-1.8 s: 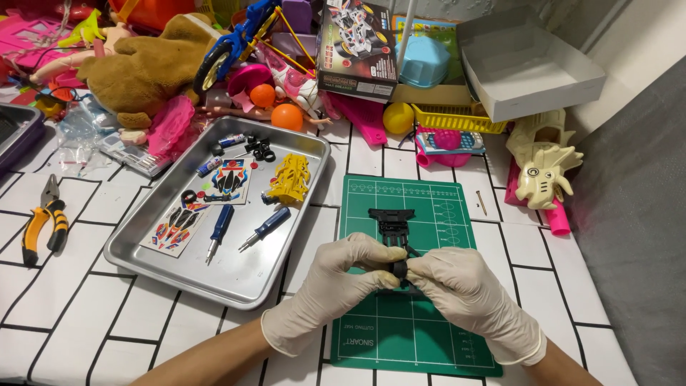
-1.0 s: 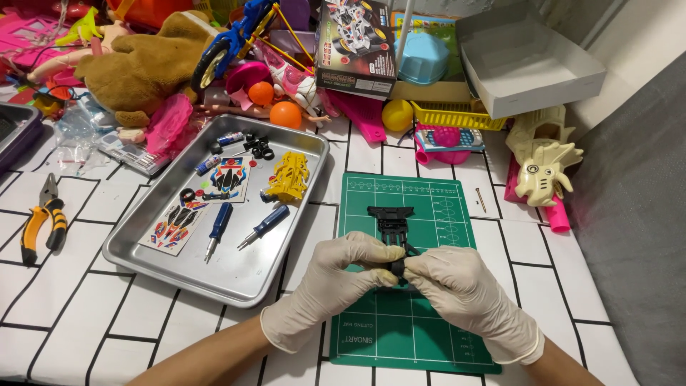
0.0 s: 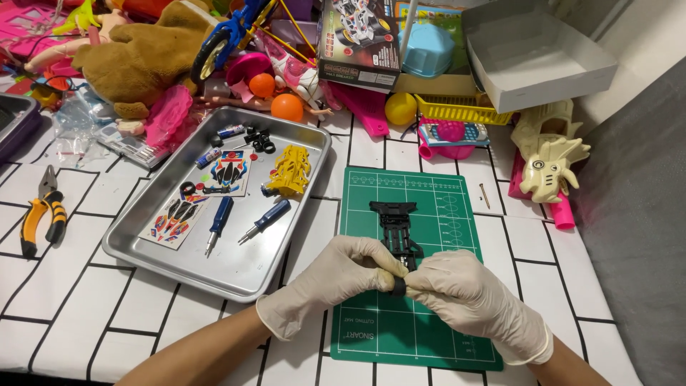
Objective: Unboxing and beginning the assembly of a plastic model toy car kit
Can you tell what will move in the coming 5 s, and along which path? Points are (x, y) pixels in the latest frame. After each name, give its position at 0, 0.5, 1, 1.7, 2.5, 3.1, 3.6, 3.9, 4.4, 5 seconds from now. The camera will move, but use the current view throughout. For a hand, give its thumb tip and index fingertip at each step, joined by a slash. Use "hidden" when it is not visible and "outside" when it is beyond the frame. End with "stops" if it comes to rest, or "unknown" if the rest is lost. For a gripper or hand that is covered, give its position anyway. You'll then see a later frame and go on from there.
black wheel on metal axle: (399, 286) (397, 290) (401, 271) (400, 269) (402, 273) (400, 271) (399, 260) (393, 259) (392, 265) (389, 260)
left hand: (394, 285)/(398, 272) (397, 289)/(401, 277) (400, 267)/(409, 248) (397, 283)/(401, 255) (397, 277)/(405, 252) (398, 278)/(403, 250) (402, 270)/(406, 242) (394, 265)/(399, 238) (398, 277)/(400, 248) (395, 269)/(394, 250)
right hand: (407, 292)/(404, 289) (408, 295)/(406, 296) (408, 280)/(401, 273) (409, 276)/(404, 273) (408, 279)/(407, 280) (407, 276)/(406, 277) (407, 268)/(408, 266) (413, 268)/(406, 255) (414, 271)/(409, 264) (413, 269)/(404, 254)

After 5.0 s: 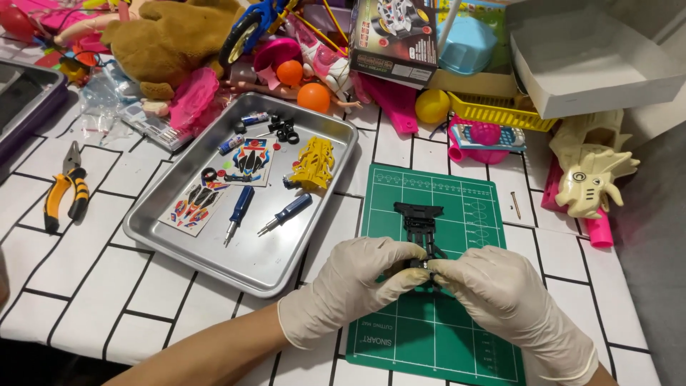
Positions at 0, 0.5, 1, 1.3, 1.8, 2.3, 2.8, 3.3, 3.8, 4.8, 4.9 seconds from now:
black wheel on metal axle: (416, 265) (420, 275) (468, 224) (473, 226) (470, 230) (471, 229) (469, 231) (467, 232) stops
yellow toy car body shell: (313, 163) (313, 163) (313, 163) (313, 163) (313, 163) (313, 163) (313, 163) (313, 163) (317, 157) (261, 140) (233, 153)
left hand: (423, 277)/(422, 255) (430, 290)/(431, 261) (380, 201)/(383, 176) (277, 115)/(281, 105) (263, 125)/(267, 118) (254, 127)/(264, 128) (230, 168)/(238, 163) (275, 185)/(283, 163) (293, 167)/(304, 147) (241, 129)/(253, 121) (218, 120)/(232, 124)
right hand: (439, 277)/(432, 260) (452, 271)/(435, 260) (482, 246)/(479, 235) (487, 251)/(481, 238) (488, 253)/(479, 237) (490, 253)/(480, 239) (488, 257)/(478, 241) stops

